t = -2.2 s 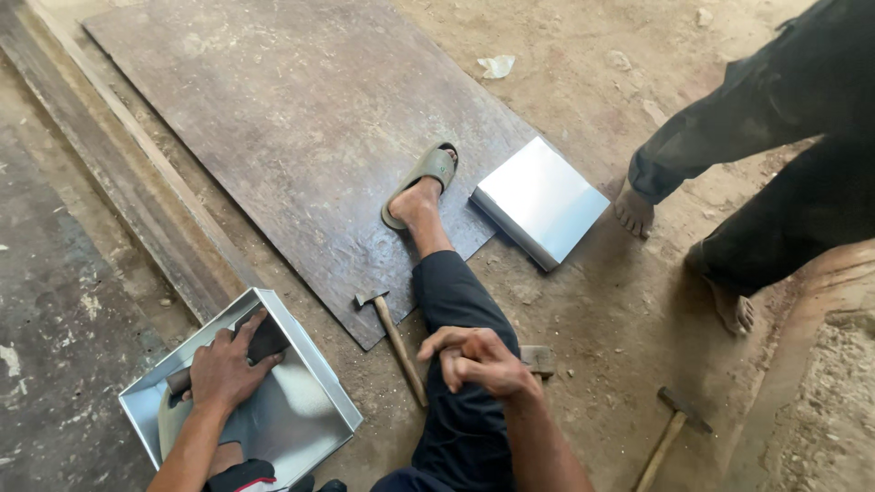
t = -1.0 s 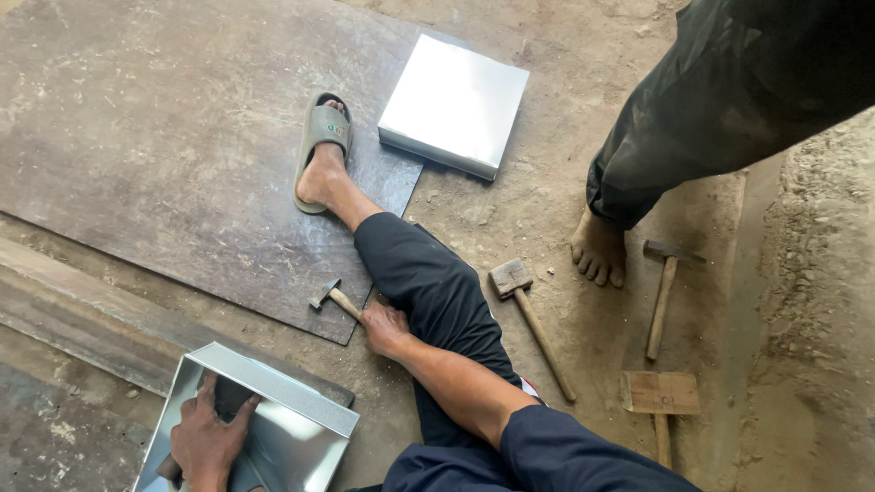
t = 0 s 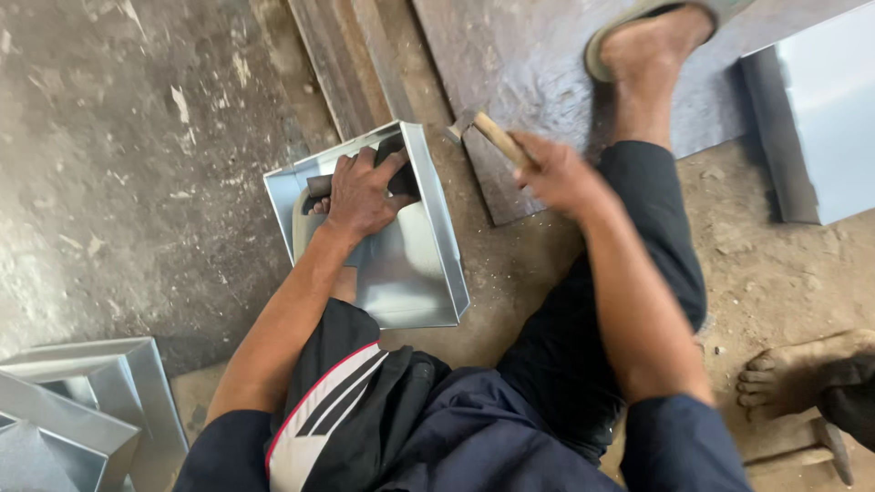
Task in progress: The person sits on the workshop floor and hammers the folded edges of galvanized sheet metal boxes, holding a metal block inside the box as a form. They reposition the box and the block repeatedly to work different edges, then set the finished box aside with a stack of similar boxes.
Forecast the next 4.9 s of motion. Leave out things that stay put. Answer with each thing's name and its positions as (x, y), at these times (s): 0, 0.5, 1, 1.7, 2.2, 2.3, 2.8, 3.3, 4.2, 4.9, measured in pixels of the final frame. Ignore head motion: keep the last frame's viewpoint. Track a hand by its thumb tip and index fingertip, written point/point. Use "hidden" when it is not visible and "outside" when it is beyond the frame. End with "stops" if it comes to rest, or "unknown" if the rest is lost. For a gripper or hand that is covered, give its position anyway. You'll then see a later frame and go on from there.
small wooden-handled hammer: (509, 146) (500, 59) (490, 156) (547, 273) (511, 305) (546, 305) (512, 289) (496, 259) (496, 294) (500, 322)
dark metal block: (383, 167) (387, 178) (385, 180) (414, 223) (429, 264) (429, 262) (421, 244) (412, 216) (428, 260) (431, 265)
left hand: (413, 202)/(411, 149) (414, 214)/(411, 164) (408, 213)/(406, 163) (421, 238)/(406, 170) (430, 258)/(415, 196) (432, 255)/(415, 195) (425, 231)/(410, 175) (416, 194)/(402, 143) (429, 245)/(415, 188) (435, 248)/(419, 188)
right hand: (514, 171)/(505, 124) (500, 79)/(485, 43) (483, 197)/(495, 158) (532, 258)/(534, 268) (531, 333)/(517, 363) (550, 330)/(528, 354) (525, 313)/(513, 345) (512, 278)/(502, 311) (503, 330)/(497, 361) (508, 355)/(500, 387)

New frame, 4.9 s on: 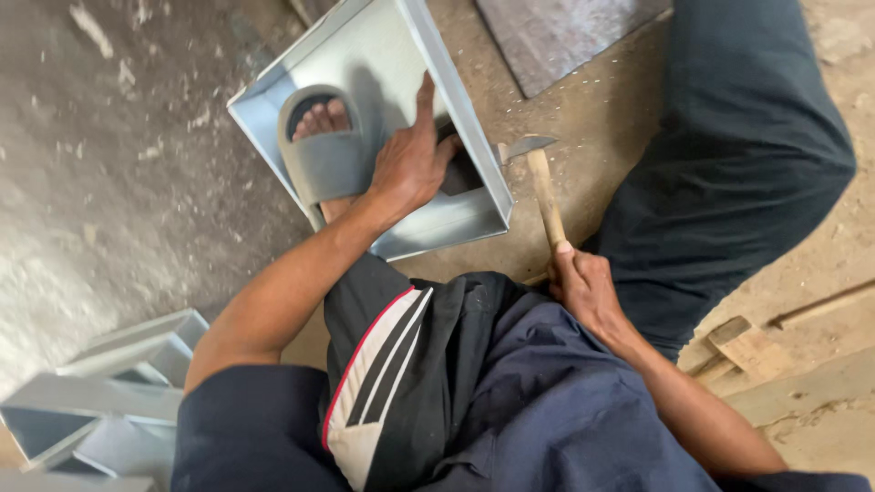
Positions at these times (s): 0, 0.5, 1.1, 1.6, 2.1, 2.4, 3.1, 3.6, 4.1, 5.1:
small wooden-handled hammer: (550, 212) (565, 198) (626, 149) (614, 127) (613, 106) (587, 107) (579, 80) (577, 62) (567, 86) (567, 86)
dark metal block: (455, 164) (449, 153) (439, 133) (430, 119) (420, 102) (417, 107) (413, 89) (411, 86) (263, 192) hidden
left hand: (455, 142)/(419, 68) (447, 134)/(406, 61) (435, 105)/(393, 31) (422, 90)/(381, 22) (410, 72)/(370, 5) (405, 63)/(374, 12) (395, 47)/outside (390, 53)/(363, 10) (223, 152)/(293, 155) (382, 245)/(391, 216)
right hand: (563, 245)/(559, 281) (573, 232)/(561, 263) (611, 201)/(580, 225) (600, 181)/(567, 212) (602, 165)/(568, 191) (584, 160)/(554, 195) (576, 133)/(546, 168) (570, 114)/(535, 154) (590, 99)/(617, 65) (475, 88)/(499, 107)

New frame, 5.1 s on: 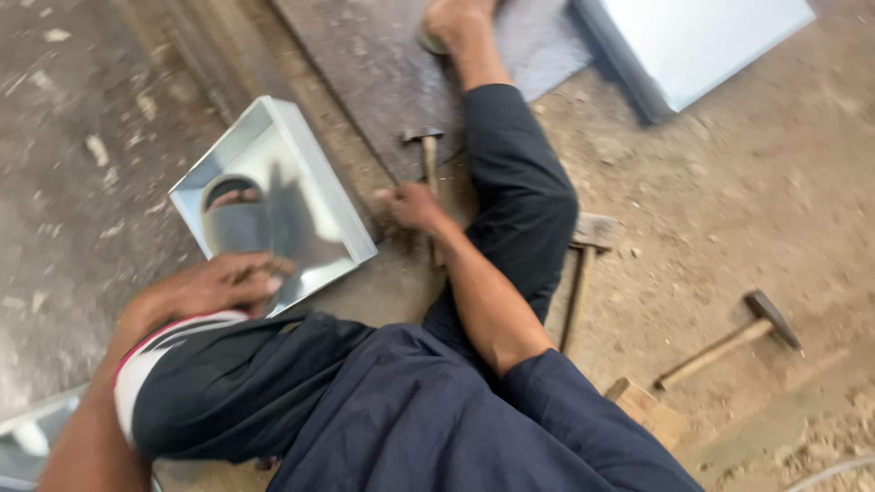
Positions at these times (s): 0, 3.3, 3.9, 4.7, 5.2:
galvanized sheet metal box: (690, 44) (690, 44) (690, 44) (679, 20) (736, 23)
left hand: (273, 291)/(292, 276) (321, 236)/(321, 207) (391, 311)/(412, 285) (382, 315)/(401, 286) (379, 325)/(399, 293)

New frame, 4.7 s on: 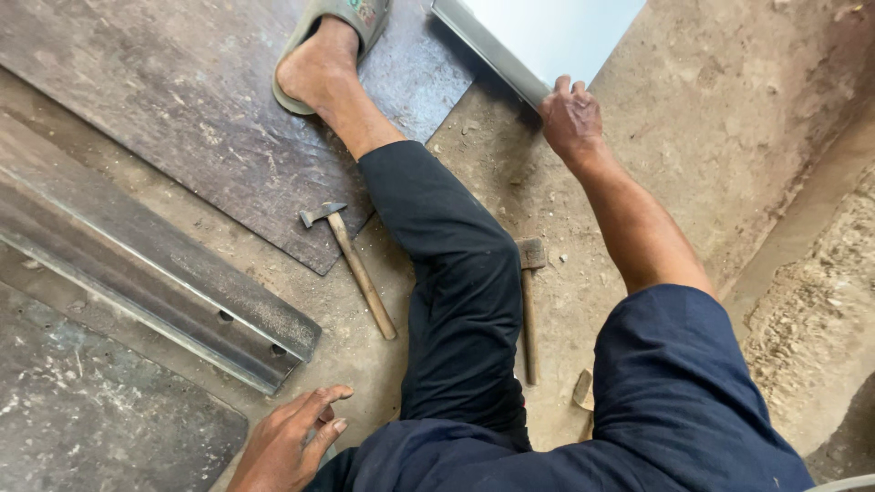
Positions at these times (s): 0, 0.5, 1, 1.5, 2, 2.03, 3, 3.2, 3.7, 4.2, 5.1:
galvanized sheet metal box: (540, 38) (591, 37) outside (24, 431) (46, 426) (45, 427) (31, 427) (16, 414) (49, 418) (82, 430) (101, 459)
left hand: (341, 426)/(350, 385) (342, 439)/(351, 396) (264, 386)/(258, 352) outside outside outside outside (249, 483)/(223, 484) outside outside/(256, 486) (275, 337)/(237, 297)
right hand: (544, 90)/(553, 84) (662, 73)/(678, 55) outside (228, 328)/(192, 315) (217, 302)/(180, 285) (216, 302)/(183, 292) (206, 305)/(175, 290) (202, 306)/(191, 296) (222, 300)/(216, 299) (264, 292)/(260, 290) (263, 275)/(286, 267)

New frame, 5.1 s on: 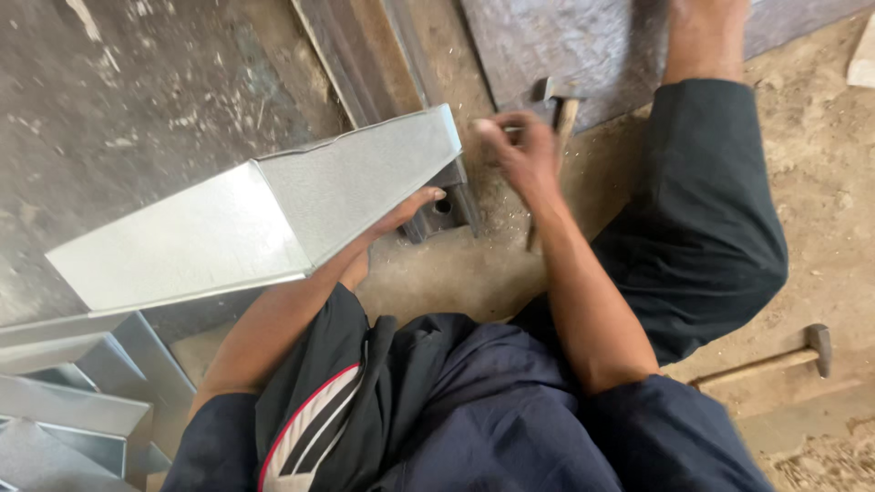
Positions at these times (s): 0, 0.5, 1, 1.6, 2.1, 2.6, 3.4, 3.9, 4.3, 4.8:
small wooden-handled hammer: (561, 144) (564, 186) (553, 180) (525, 195) (505, 195) (502, 180) (538, 175) (538, 189) (499, 205) (533, 174)
galvanized sheet metal box: (267, 219) (265, 230) (266, 229) (265, 232) (262, 228) (265, 225) (263, 223) (263, 224) (263, 225) (259, 179)
left hand: (444, 191)/(432, 131) (448, 192)/(427, 133) (437, 195)/(411, 137) (429, 191)/(403, 134) (423, 191)/(399, 134) (423, 184)/(400, 123) (369, 159)/(401, 117) (424, 194)/(405, 128) (427, 190)/(409, 129) (429, 192)/(413, 139)
right hand: (476, 125)/(492, 127) (554, 188)/(549, 221) (547, 194)/(533, 229) (550, 200)/(531, 234) (522, 225)/(508, 256) (512, 214)/(509, 246) (530, 209)/(515, 240) (527, 227)/(516, 252) (507, 233)/(504, 264) (515, 193)/(536, 197)

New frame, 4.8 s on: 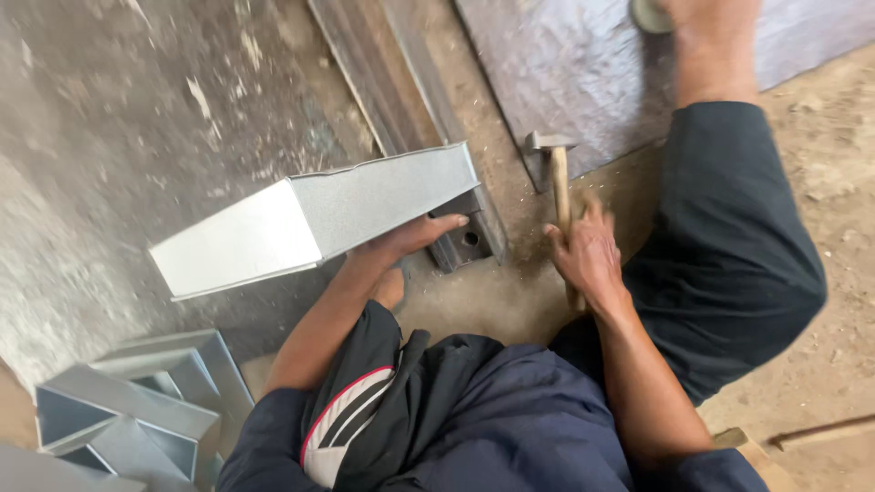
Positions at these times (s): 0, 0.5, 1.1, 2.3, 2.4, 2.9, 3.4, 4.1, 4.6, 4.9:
small wooden-handled hammer: (562, 208) (569, 196) (569, 196) (569, 196) (569, 196) (569, 196) (573, 205) (606, 292) (571, 295) (590, 290)
dark metal block: hidden (412, 306) (400, 365) (442, 199) (446, 201) (460, 228) (480, 237) (481, 241) (478, 236) (478, 234)
galvanized sheet metal box: (317, 219) (299, 181) (394, 169) (400, 178) (399, 174) (402, 176) (402, 187) stops
left hand: (461, 226)/(448, 181) (401, 333)/(419, 288) (389, 401)/(398, 359) (449, 210)/(436, 164) (460, 220)/(436, 165) (469, 246)/(443, 172) (491, 240)/(455, 170) stops
right hand: (545, 226)/(567, 229) (440, 176)/(438, 165) (440, 177)/(465, 174) (473, 220)/(481, 189) (473, 225)/(480, 193) (481, 239)/(491, 197) (562, 221)/(586, 212) (620, 313)/(600, 348) (601, 321)/(584, 356) (612, 309)/(594, 340)

